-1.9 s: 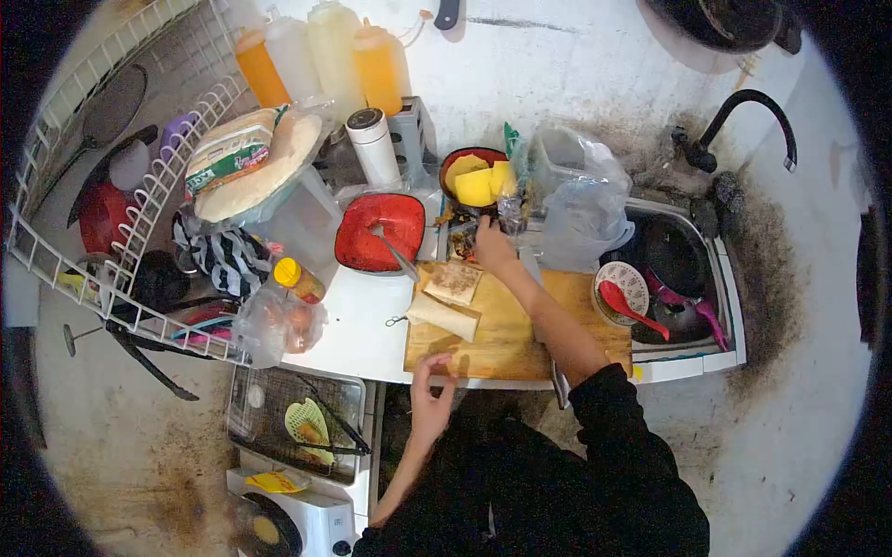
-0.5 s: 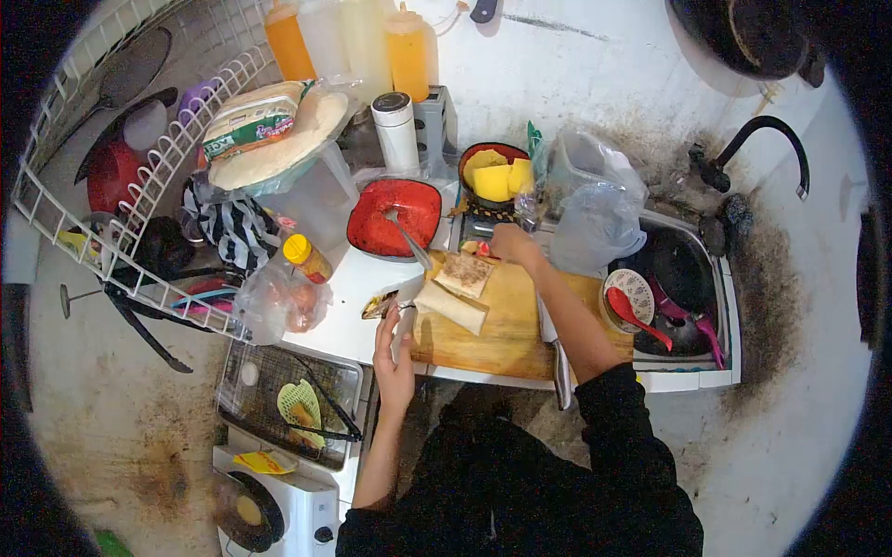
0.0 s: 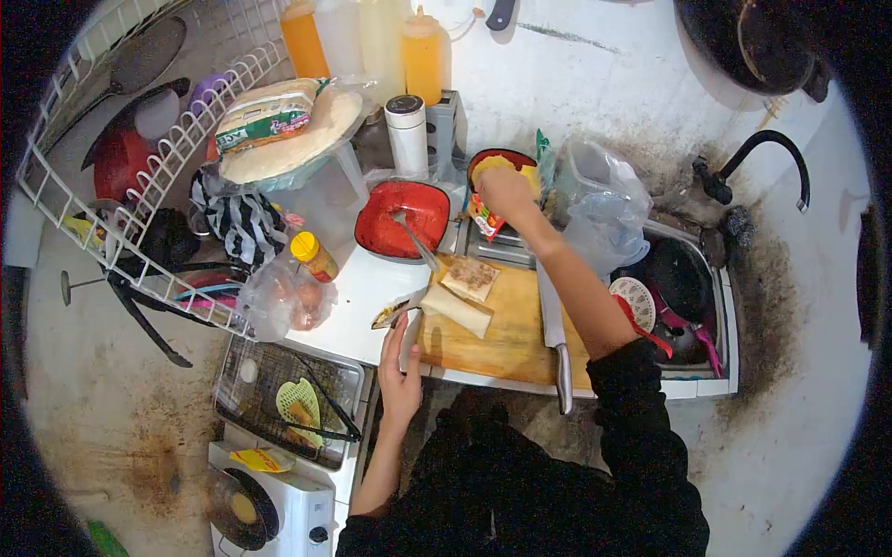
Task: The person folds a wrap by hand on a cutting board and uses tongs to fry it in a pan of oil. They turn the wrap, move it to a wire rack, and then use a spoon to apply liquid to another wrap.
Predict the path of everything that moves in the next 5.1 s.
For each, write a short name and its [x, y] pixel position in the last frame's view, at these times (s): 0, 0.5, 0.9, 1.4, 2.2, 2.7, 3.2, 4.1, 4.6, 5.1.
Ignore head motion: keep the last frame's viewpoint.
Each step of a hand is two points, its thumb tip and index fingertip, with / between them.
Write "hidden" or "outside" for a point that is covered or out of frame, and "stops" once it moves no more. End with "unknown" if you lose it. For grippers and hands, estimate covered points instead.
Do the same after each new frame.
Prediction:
red plastic spoon: [644, 334] [644, 334] [644, 334] [644, 334] [644, 334] [644, 334] [652, 319] [663, 311] [488, 291] [472, 283]
small red seasoning packet: [484, 216] [460, 232] stops
crumpled wrapper with food scraps: [396, 311] [392, 327] [423, 384] [473, 453] hidden hidden hidden hidden hidden hidden
left hand: [416, 345]/[405, 319] [415, 368]/[405, 340] [439, 428]/[430, 395] [479, 501]/[476, 489] [478, 425]/[475, 410] [506, 484]/[504, 473] [583, 376]/[579, 358] [457, 368]/[437, 347] [485, 345]/[411, 313] [483, 342]/[400, 318]
right hand: [485, 189]/[485, 189] [451, 189]/[462, 193] [441, 351]/[435, 330] [487, 459]/[482, 440] [479, 386]/[472, 379] [625, 423]/[647, 404] [679, 319]/[673, 320] [699, 325]/[687, 326] [532, 271]/[517, 279] [497, 269]/[494, 271]

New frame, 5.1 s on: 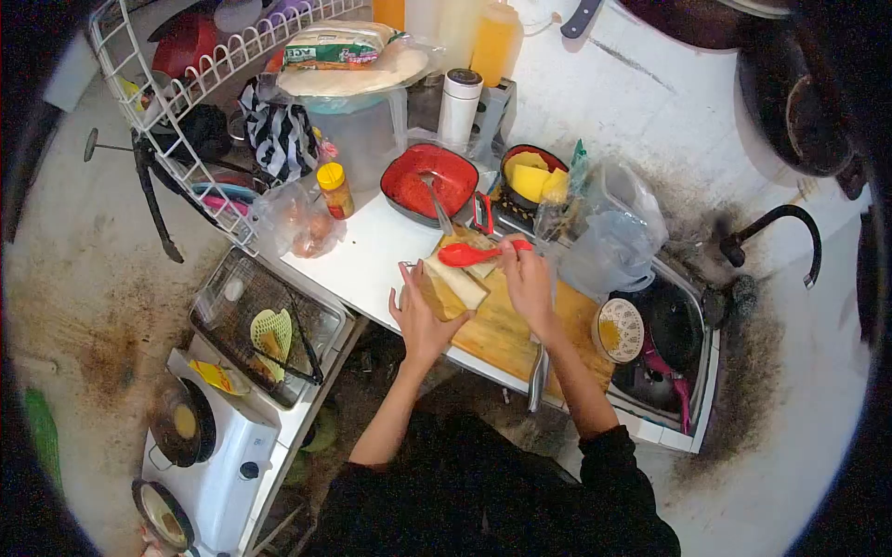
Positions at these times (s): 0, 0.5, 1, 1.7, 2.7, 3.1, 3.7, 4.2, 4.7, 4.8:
red plastic spoon: [479, 253] [470, 260] [497, 280] [494, 258] [522, 284] [661, 332] [637, 339] [633, 341] [633, 307] [579, 289]
right hand: [508, 243]/[504, 247] [499, 247]/[496, 254] [530, 257]/[524, 263] [533, 254]/[521, 255] [553, 282]/[546, 280] [691, 343]/[680, 340] [664, 347]/[655, 345] [665, 346]/[654, 348] [671, 319]/[656, 316] [622, 295]/[610, 298]

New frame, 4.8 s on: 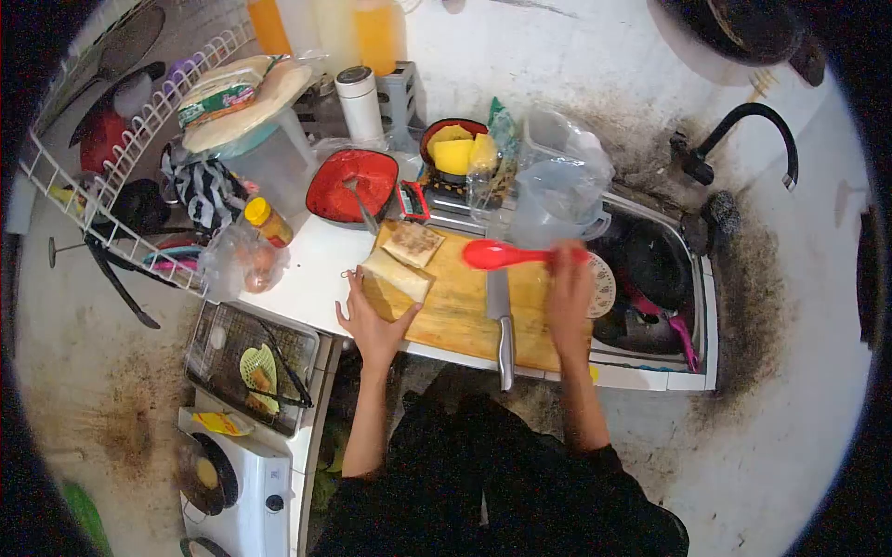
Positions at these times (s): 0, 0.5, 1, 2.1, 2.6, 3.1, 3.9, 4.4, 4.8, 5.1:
red plastic spoon: [513, 255] [496, 278] [599, 292] [602, 319] [602, 319] [602, 319] [602, 319] hidden hidden hidden
black-handled metal tongs: [286, 380] [286, 380] [286, 380] [286, 380] [286, 380] [286, 380] [277, 388] [259, 358] [217, 536] outside
right hand: [563, 249]/[552, 256] [534, 271]/[528, 274] [635, 289]/[625, 290] [421, 493]/[415, 485] [397, 541]/[391, 534] [477, 405]/[515, 374] [296, 418]/[285, 372] [277, 408]/[281, 362] outside outside

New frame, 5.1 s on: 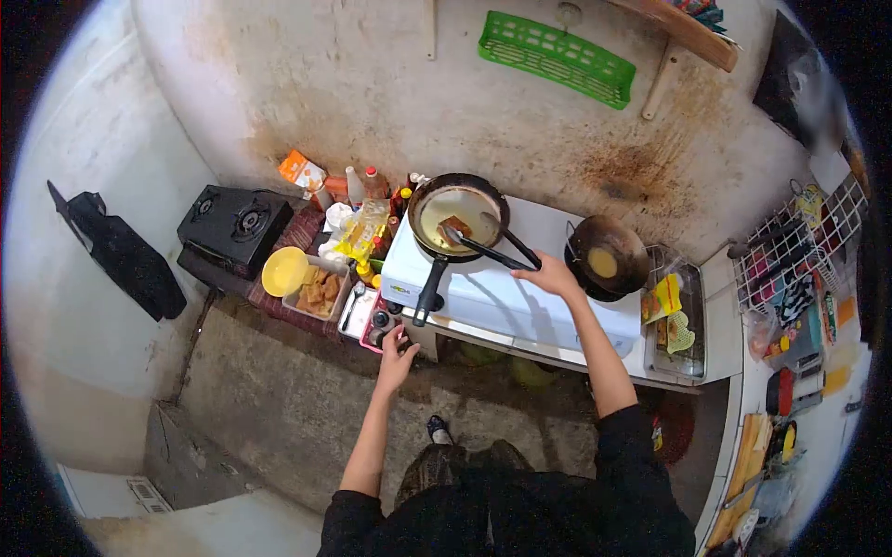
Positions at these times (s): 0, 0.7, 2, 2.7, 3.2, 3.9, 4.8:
black-handled metal tongs: [495, 246] [499, 235] [501, 239] [508, 264] [514, 268] [727, 350] [710, 374]
dark brown fried wrap: [454, 230] [442, 230] [449, 209] [469, 220] [473, 208] [719, 283] [696, 334]
left hand: [416, 346]/[400, 326] [400, 352]/[392, 338] [417, 338]/[409, 326] [423, 328]/[408, 313] [424, 336]/[398, 324] [588, 408]/[588, 398] [672, 346]/[666, 352]
right hand: [514, 275]/[529, 253] [513, 237]/[524, 248] [524, 270]/[531, 249] [520, 298]/[527, 292] [527, 301]/[524, 295] [726, 378]/[720, 377] [716, 394]/[710, 394]

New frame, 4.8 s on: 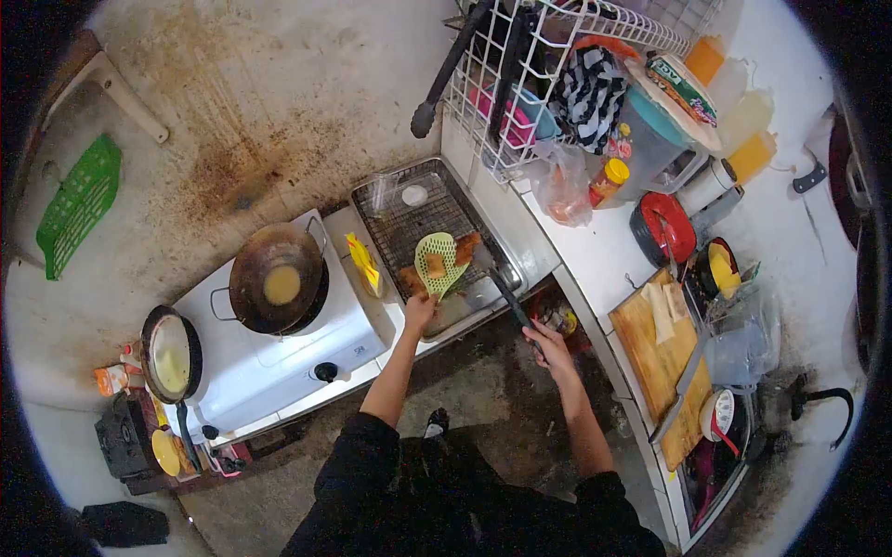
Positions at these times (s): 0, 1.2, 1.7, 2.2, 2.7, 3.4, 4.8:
black-handled metal tongs: [509, 298] [425, 384] [291, 492] [229, 545] [171, 502] [171, 475] [552, 546]
light green plastic strainer scoop: [438, 263] [379, 340] [254, 464] [224, 531] [189, 522] [172, 516] [423, 509]
small golden fried piece: [435, 265] [325, 372] [196, 513] outside [130, 524] hidden hidden
left hand: [436, 293]/[438, 302] [368, 390]/[372, 384] [272, 502]/[279, 495] [248, 555]/[256, 549] [209, 540]/[214, 535] [192, 537]/[199, 534] [386, 536]/[397, 532]
right hand: [527, 329]/[528, 321] [465, 428]/[482, 395] [332, 524]/[335, 495] outside/[247, 540] [184, 512]/[186, 500] [178, 488]/[183, 475] outside

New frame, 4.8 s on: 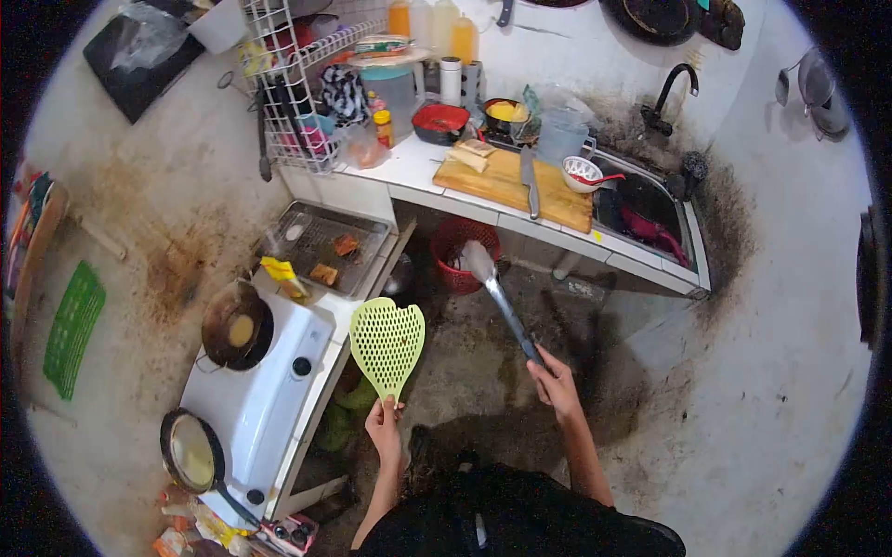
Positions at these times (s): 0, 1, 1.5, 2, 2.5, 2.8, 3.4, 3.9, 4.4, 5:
black-handled metal tongs: [507, 308] [517, 148] [510, 158] [499, 154] [366, 243] [287, 351] [195, 451] [193, 450] [185, 444] [183, 447]
light green plastic strainer scoop: [386, 343] [390, 207] [389, 207] [395, 220] [313, 323] [244, 425] [224, 541] outside [235, 551] outside
pale folded wrap: [468, 159] [468, 159] [464, 158] [449, 146] [305, 261] [243, 372] [183, 473] [192, 481] [180, 476] [175, 484]
left hand: [387, 396]/[398, 396] [383, 241]/[391, 247] [384, 240]/[392, 246] [394, 259]/[399, 260] [334, 367]/[339, 363] [274, 461]/[279, 454] outside/[262, 552] outside outside outside
right hand: [530, 364]/[534, 349] [545, 145]/[549, 158] [539, 157]/[542, 168] [540, 158]/[547, 172] [418, 230]/[415, 241] [329, 336]/[326, 336] [206, 435]/[213, 431] [197, 440]/[198, 427] [195, 438]/[188, 420] [190, 441]/[190, 424]

